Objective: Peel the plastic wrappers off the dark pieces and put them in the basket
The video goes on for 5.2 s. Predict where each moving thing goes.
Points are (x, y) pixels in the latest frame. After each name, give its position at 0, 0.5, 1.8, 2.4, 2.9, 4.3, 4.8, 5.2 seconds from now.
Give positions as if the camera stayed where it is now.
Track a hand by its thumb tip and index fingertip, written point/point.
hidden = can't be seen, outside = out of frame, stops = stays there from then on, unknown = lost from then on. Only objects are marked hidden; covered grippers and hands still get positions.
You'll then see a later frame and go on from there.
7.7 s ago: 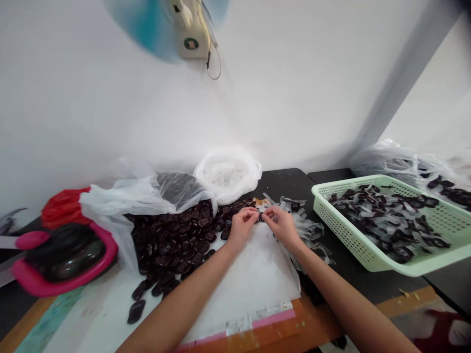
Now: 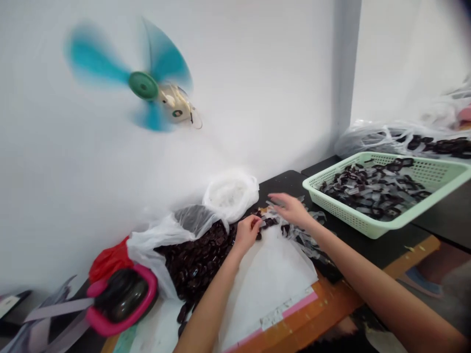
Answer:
left hand: (262, 220)/(262, 222) (257, 237)/(263, 232) (259, 230)/(259, 228) (254, 227)/(254, 226) (252, 227)/(252, 228) (259, 234)/(258, 230) (258, 230)/(258, 227) (256, 230)/(259, 232)
right hand: (274, 208)/(269, 198) (268, 212)/(271, 217) (265, 212)/(268, 217) (262, 221)/(262, 227) (262, 224)/(263, 232) (261, 224)/(261, 225) (260, 225)/(257, 220) (257, 231)/(256, 229)

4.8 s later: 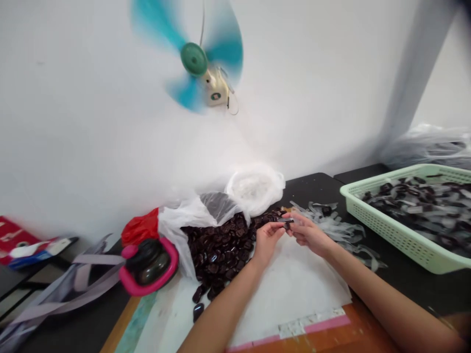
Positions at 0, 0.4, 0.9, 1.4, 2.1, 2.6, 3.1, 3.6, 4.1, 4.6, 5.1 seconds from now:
dark glossy piece: (288, 225) (285, 228) (283, 233) (283, 224) (282, 224) (281, 230) (281, 237) (283, 229) stops
left hand: (286, 229)/(285, 225) (284, 228)/(285, 231) (277, 223)/(277, 224) (280, 226)/(280, 220) (284, 226)/(283, 220) unknown
right hand: (290, 224)/(285, 218) (286, 230)/(284, 227) (283, 233)/(286, 234) (288, 220)/(290, 227) (289, 224)/(292, 229) unknown

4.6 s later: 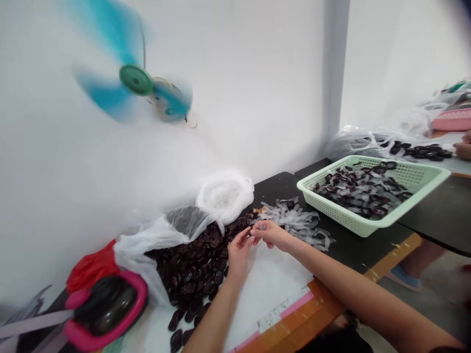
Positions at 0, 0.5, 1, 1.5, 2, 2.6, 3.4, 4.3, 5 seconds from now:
left hand: (254, 237)/(250, 228) (254, 239)/(251, 232) (250, 237)/(248, 231) (253, 239)/(250, 233) (253, 239)/(251, 234) (245, 236)/(249, 240) (247, 244)/(244, 237) (238, 234)/(235, 227) (241, 232)/(244, 226)
right hand: (251, 232)/(255, 235) (252, 230)/(258, 234) (253, 231)/(256, 236) (252, 233)/(257, 236) (252, 233)/(256, 237) (250, 242)/(251, 239) (290, 192)/(307, 180) (265, 213)/(258, 216) (259, 224)/(253, 219)

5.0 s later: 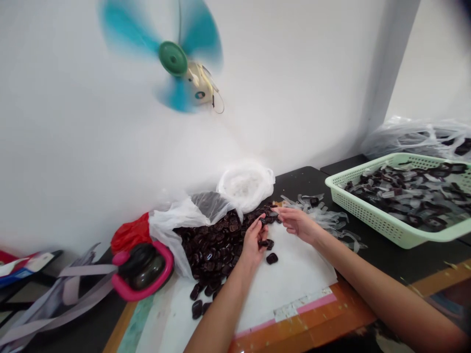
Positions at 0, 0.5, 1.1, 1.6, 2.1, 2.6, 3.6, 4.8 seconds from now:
dark glossy piece: (268, 220) (264, 226) (262, 229) (265, 231) (271, 234) (269, 233) stops
left hand: (262, 222)/(264, 216) (262, 222)/(266, 223) (260, 222)/(266, 224) (263, 223)/(270, 226) (267, 228)/(277, 228) (265, 228)/(274, 229) (265, 224)/(266, 230) (265, 224)/(264, 232)
right hand: (281, 216)/(275, 211) (277, 220)/(274, 224) (270, 228)/(275, 235) (272, 231)/(276, 237) (275, 234)/(280, 240) (273, 234)/(277, 238) (269, 227)/(268, 223) (269, 230)/(272, 233)

